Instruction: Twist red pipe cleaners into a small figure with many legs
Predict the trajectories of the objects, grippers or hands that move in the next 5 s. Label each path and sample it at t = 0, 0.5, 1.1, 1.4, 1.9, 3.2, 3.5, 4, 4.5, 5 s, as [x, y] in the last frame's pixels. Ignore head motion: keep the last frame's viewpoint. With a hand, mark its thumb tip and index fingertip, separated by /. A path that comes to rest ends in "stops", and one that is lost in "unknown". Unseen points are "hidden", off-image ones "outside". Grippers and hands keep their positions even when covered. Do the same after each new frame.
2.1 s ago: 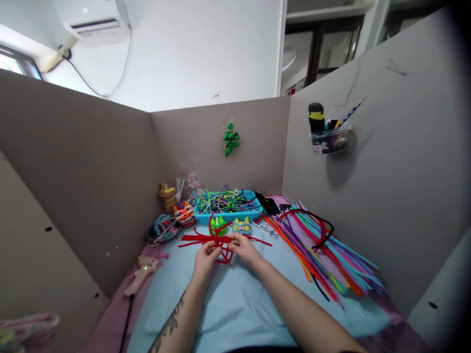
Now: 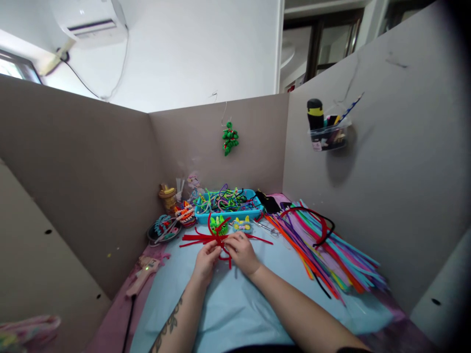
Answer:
left hand: [222, 248]/[221, 242] [222, 247]/[217, 240] [222, 247]/[218, 241] [216, 244]/[211, 239] [212, 242]/[207, 239] [219, 244]/[216, 242] [221, 246]/[218, 244] [217, 244]/[215, 241] [218, 245]/[217, 239] [220, 247]/[218, 243]
right hand: [227, 244]/[221, 243] [227, 245]/[223, 246] [227, 245]/[224, 247] [224, 248]/[221, 241] [224, 254]/[219, 255] [222, 244]/[225, 247] [224, 244]/[227, 247] [226, 244]/[224, 245] [225, 247]/[224, 249] [224, 246]/[225, 250]

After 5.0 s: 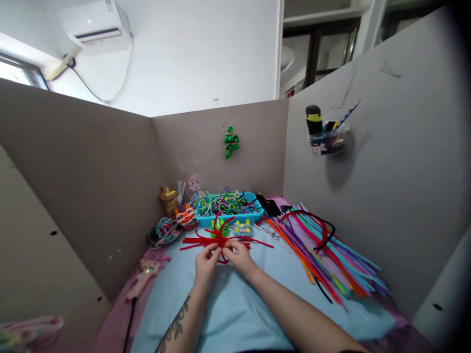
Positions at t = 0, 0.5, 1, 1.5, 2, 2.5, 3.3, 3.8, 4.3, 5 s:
right hand: [225, 249]/[225, 253] [229, 242]/[231, 243] [239, 237]/[241, 239] [227, 243]/[227, 242] [227, 241]/[233, 246] [231, 238]/[233, 235] [225, 248]/[225, 246] [227, 245]/[228, 248] unknown

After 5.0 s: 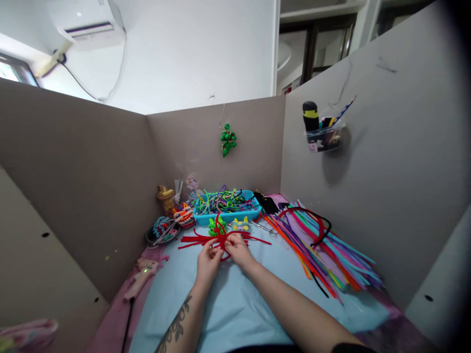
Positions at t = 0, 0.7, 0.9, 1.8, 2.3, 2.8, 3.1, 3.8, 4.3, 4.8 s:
left hand: [224, 250]/[219, 241] [219, 246]/[215, 242] [219, 246]/[214, 241] [218, 246]/[213, 241] [220, 247]/[214, 242] [217, 245]/[210, 242] [214, 244]/[210, 242] stops
right hand: [227, 243]/[227, 247] [231, 242]/[223, 239] [229, 242]/[223, 241] [226, 247]/[219, 247] [229, 241]/[225, 243] [231, 252]/[221, 240] [233, 253]/[221, 235] [230, 253]/[222, 251] [225, 249]/[218, 251] [226, 244]/[222, 246]

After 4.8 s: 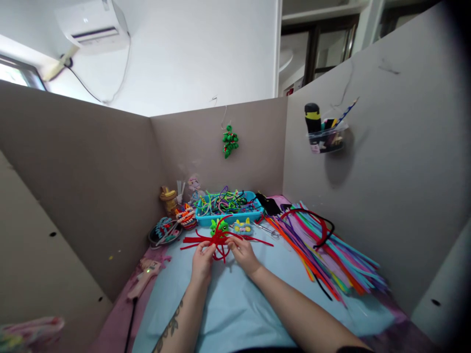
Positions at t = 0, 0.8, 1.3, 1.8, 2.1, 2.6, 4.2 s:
right hand: [228, 245]/[224, 247] [225, 248]/[225, 249] [228, 248]/[224, 245] [222, 253]/[220, 256] [223, 250]/[222, 246] [224, 246]/[222, 250] [227, 240]/[228, 243]

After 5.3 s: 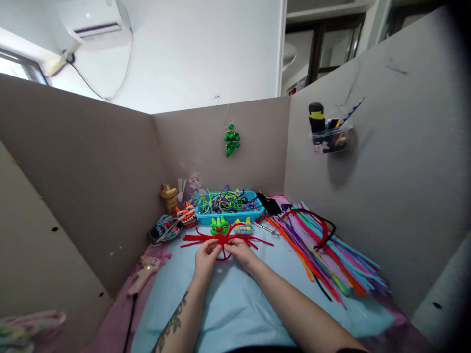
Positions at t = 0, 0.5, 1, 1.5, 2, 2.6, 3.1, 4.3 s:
left hand: [221, 246]/[218, 241] [222, 247]/[221, 246] [216, 246]/[219, 247] [214, 250]/[213, 252] [212, 249]/[213, 254] [223, 245]/[217, 233] [219, 246]/[213, 238] [222, 246]/[218, 242]
right hand: [223, 245]/[224, 247] [225, 250]/[222, 251] [225, 245]/[227, 249] [229, 242]/[230, 246] [233, 235]/[235, 241] [226, 243]/[225, 243] [226, 241]/[226, 242] [233, 238]/[229, 234]

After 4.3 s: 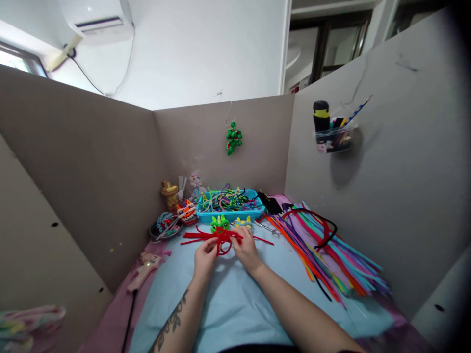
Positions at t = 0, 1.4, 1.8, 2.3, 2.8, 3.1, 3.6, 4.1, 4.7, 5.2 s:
right hand: [233, 236]/[229, 233] [228, 246]/[225, 240] [229, 248]/[224, 235] [219, 254]/[215, 256] [226, 241]/[223, 242] [225, 243]/[222, 240] [226, 242]/[223, 243] [226, 242]/[224, 244] [225, 240]/[224, 246] [219, 251]/[218, 258]

